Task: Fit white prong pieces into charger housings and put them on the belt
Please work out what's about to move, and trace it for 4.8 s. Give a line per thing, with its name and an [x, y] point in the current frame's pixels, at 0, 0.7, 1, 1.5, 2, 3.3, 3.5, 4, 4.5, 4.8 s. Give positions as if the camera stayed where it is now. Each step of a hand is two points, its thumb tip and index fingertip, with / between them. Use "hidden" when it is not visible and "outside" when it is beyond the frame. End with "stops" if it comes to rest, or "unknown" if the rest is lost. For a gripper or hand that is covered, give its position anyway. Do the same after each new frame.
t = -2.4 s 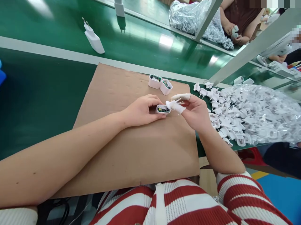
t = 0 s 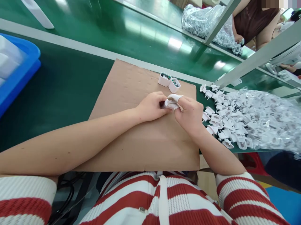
white charger housing: [169, 106] [130, 30] [104, 19] outside stops
white charger housing: [164, 80] [164, 80] [164, 80] [163, 75] [173, 106] [169, 105] [167, 106] [167, 106] [168, 107] [170, 105]
white prong piece: [171, 103] [128, 24] [125, 24] [117, 22] stops
white prong piece: hidden [201, 106] [201, 108] [208, 92] [185, 98] [170, 100] [167, 101] [165, 100] [167, 104] [172, 99]
left hand: [173, 110]/[167, 108] [137, 44]/[127, 36] [153, 59]/[138, 22] [163, 84]/[157, 78] [173, 113]/[173, 105] [172, 111]/[171, 107] [172, 111]/[170, 109] [171, 111]/[171, 110] [174, 111]/[170, 110] [171, 108]/[167, 105]
right hand: [175, 105]/[171, 104] [202, 106]/[197, 101] [203, 112]/[196, 103] [203, 92]/[203, 87] [182, 99]/[183, 94] [177, 103]/[172, 98] [175, 103]/[170, 99] [175, 103]/[171, 99] [175, 103]/[171, 102] [178, 104]/[178, 88]

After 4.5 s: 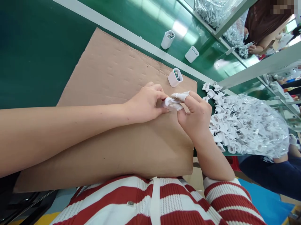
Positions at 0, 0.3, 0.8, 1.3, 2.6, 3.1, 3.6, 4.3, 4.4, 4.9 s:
white charger housing: [169, 105] [180, 105] outside hidden hidden hidden hidden hidden hidden hidden
white charger housing: [168, 39] [168, 39] [168, 39] [157, 6] [171, 103] [174, 103] [150, 10] outside stops
white charger housing: [191, 54] [191, 54] [191, 54] [191, 54] [191, 54] [191, 54] [191, 54] outside [162, 29] [168, 101]
white prong piece: [171, 102] [185, 99] outside hidden hidden hidden hidden hidden hidden hidden
white prong piece: hidden hidden [202, 101] [204, 95] [174, 100] [175, 99] [147, 5] outside outside outside
white prong piece: hidden hidden hidden hidden hidden hidden hidden [227, 90] [225, 95] [199, 98]
left hand: [173, 110]/[169, 108] [171, 106]/[166, 102] [143, 18]/[125, 15] [161, 22]/[137, 20] [173, 108]/[170, 105] [173, 109]/[169, 105] [149, 25]/[140, 22] [155, 9]/outside [166, 51]/[145, 33] [171, 112]/[169, 98]
right hand: [177, 101]/[172, 99] [179, 102]/[182, 84] [202, 105]/[204, 98] [195, 100]/[197, 88] [181, 102]/[173, 94] [179, 104]/[173, 104] [203, 100]/[208, 91] [216, 91]/[209, 83] [215, 94]/[206, 88] [188, 98]/[190, 92]

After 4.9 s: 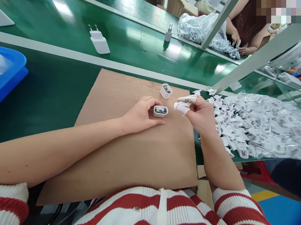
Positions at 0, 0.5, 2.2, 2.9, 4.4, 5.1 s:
white charger housing: [160, 112] [156, 111] [149, 78] outside stops
white charger housing: [166, 91] [166, 91] [166, 91] [167, 92] [160, 112] [160, 111]
white prong piece: [179, 106] [162, 106] [148, 68] outside stops
white prong piece: [197, 93] [197, 93] [198, 92] [185, 96] [161, 110] [162, 108]
left hand: [166, 121]/[163, 109] [166, 118]/[163, 113] [158, 83]/[148, 78] [170, 102]/[170, 85] [169, 117]/[163, 116] [166, 117]/[162, 115]
right hand: [175, 107]/[178, 102] [170, 111]/[170, 100] [191, 100]/[194, 87] [189, 97]/[183, 91] [170, 110]/[163, 106] [171, 110]/[166, 107]

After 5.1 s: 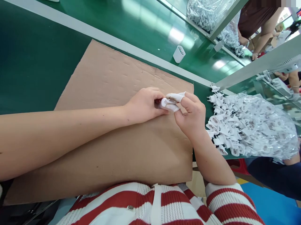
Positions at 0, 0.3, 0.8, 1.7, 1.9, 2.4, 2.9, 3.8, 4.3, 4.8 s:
white charger housing: [164, 104] [166, 107] [165, 106] [169, 108] [170, 108] [176, 78] outside hidden hidden hidden
white charger housing: [179, 54] [179, 54] [179, 54] [179, 54] [179, 54] [179, 54] [179, 54] [175, 65] [174, 107] [171, 106]
white prong piece: [166, 102] [171, 103] [168, 100] [172, 104] [180, 104] [190, 67] outside hidden hidden hidden
white prong piece: hidden hidden hidden hidden hidden hidden hidden hidden [194, 91] [179, 99]
left hand: [168, 111]/[163, 109] [167, 105]/[168, 111] [167, 99]/[167, 108] [168, 110]/[169, 112] [169, 98]/[165, 109] [168, 85]/[166, 77] outside [165, 71]/[168, 59] [168, 113]/[169, 95] [167, 118]/[176, 97]
right hand: [174, 104]/[168, 101] [178, 106]/[170, 100] [175, 104]/[170, 99] [177, 106]/[171, 103] [176, 107]/[172, 105] [187, 112]/[198, 84] [205, 136]/[219, 125] [207, 93]/[200, 84] [193, 93]/[192, 80] [183, 98]/[181, 96]

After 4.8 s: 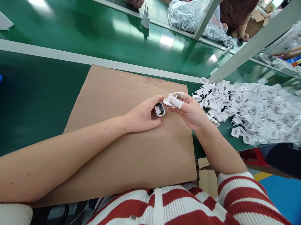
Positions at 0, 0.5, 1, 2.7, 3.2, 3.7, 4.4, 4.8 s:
white charger housing: [160, 109] [158, 108] [149, 111] [168, 115] [175, 115] [133, 47] [71, 27] [71, 27]
white charger housing: [214, 72] [214, 72] [214, 72] [214, 72] [214, 72] [214, 72] [181, 77] [176, 99]
white prong piece: [168, 101] [160, 104] [149, 108] [177, 112] [178, 111] [131, 39] [61, 13] [61, 13]
white prong piece: hidden hidden hidden hidden [191, 97] [195, 89] [193, 87] [175, 97]
left hand: [163, 120]/[168, 99] [167, 115]/[163, 108] [166, 115]/[160, 111] [157, 99]/[158, 98] [164, 110]/[160, 106] [131, 46]/[126, 42] [169, 83]/[165, 77] [176, 106]/[173, 100]
right hand: [170, 100]/[170, 97] [167, 105]/[165, 99] [165, 108]/[162, 103] [166, 106]/[161, 105] [193, 96]/[195, 91] [195, 88]/[193, 86] [193, 86]/[191, 86] [181, 97]/[177, 93]

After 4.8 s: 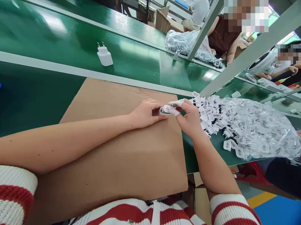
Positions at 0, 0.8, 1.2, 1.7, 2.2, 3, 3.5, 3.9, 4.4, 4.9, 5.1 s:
white charger housing: [165, 111] [162, 113] [164, 113] [164, 115] [162, 113] [165, 112] [166, 111] [180, 108] [139, 67] [130, 59] [130, 59]
white charger housing: [186, 74] [186, 74] [186, 74] [186, 74] [186, 74] [186, 74] [186, 74] [186, 74] [186, 74] [186, 74] [175, 69]
white prong piece: [167, 109] [163, 110] [165, 110] [166, 111] [164, 109] [167, 112] [167, 110] [182, 102] [140, 61] [130, 49] [130, 49]
left hand: [168, 118]/[166, 112] [168, 118]/[165, 114] [168, 118]/[164, 115] [163, 107]/[166, 113] [163, 106]/[164, 109] [161, 119]/[173, 106] [161, 107]/[169, 110] [165, 114]/[167, 106] [129, 72]/[123, 65] [164, 80]/[156, 72] [158, 76]/[154, 71]
right hand: [172, 110]/[168, 105] [173, 111]/[166, 111] [172, 112]/[167, 112] [172, 114]/[165, 108] [168, 113]/[164, 109] [169, 114]/[166, 108] [168, 116]/[164, 110] [169, 112]/[168, 98] [190, 107]/[190, 100] [190, 110]/[183, 101] [185, 105]/[183, 101]

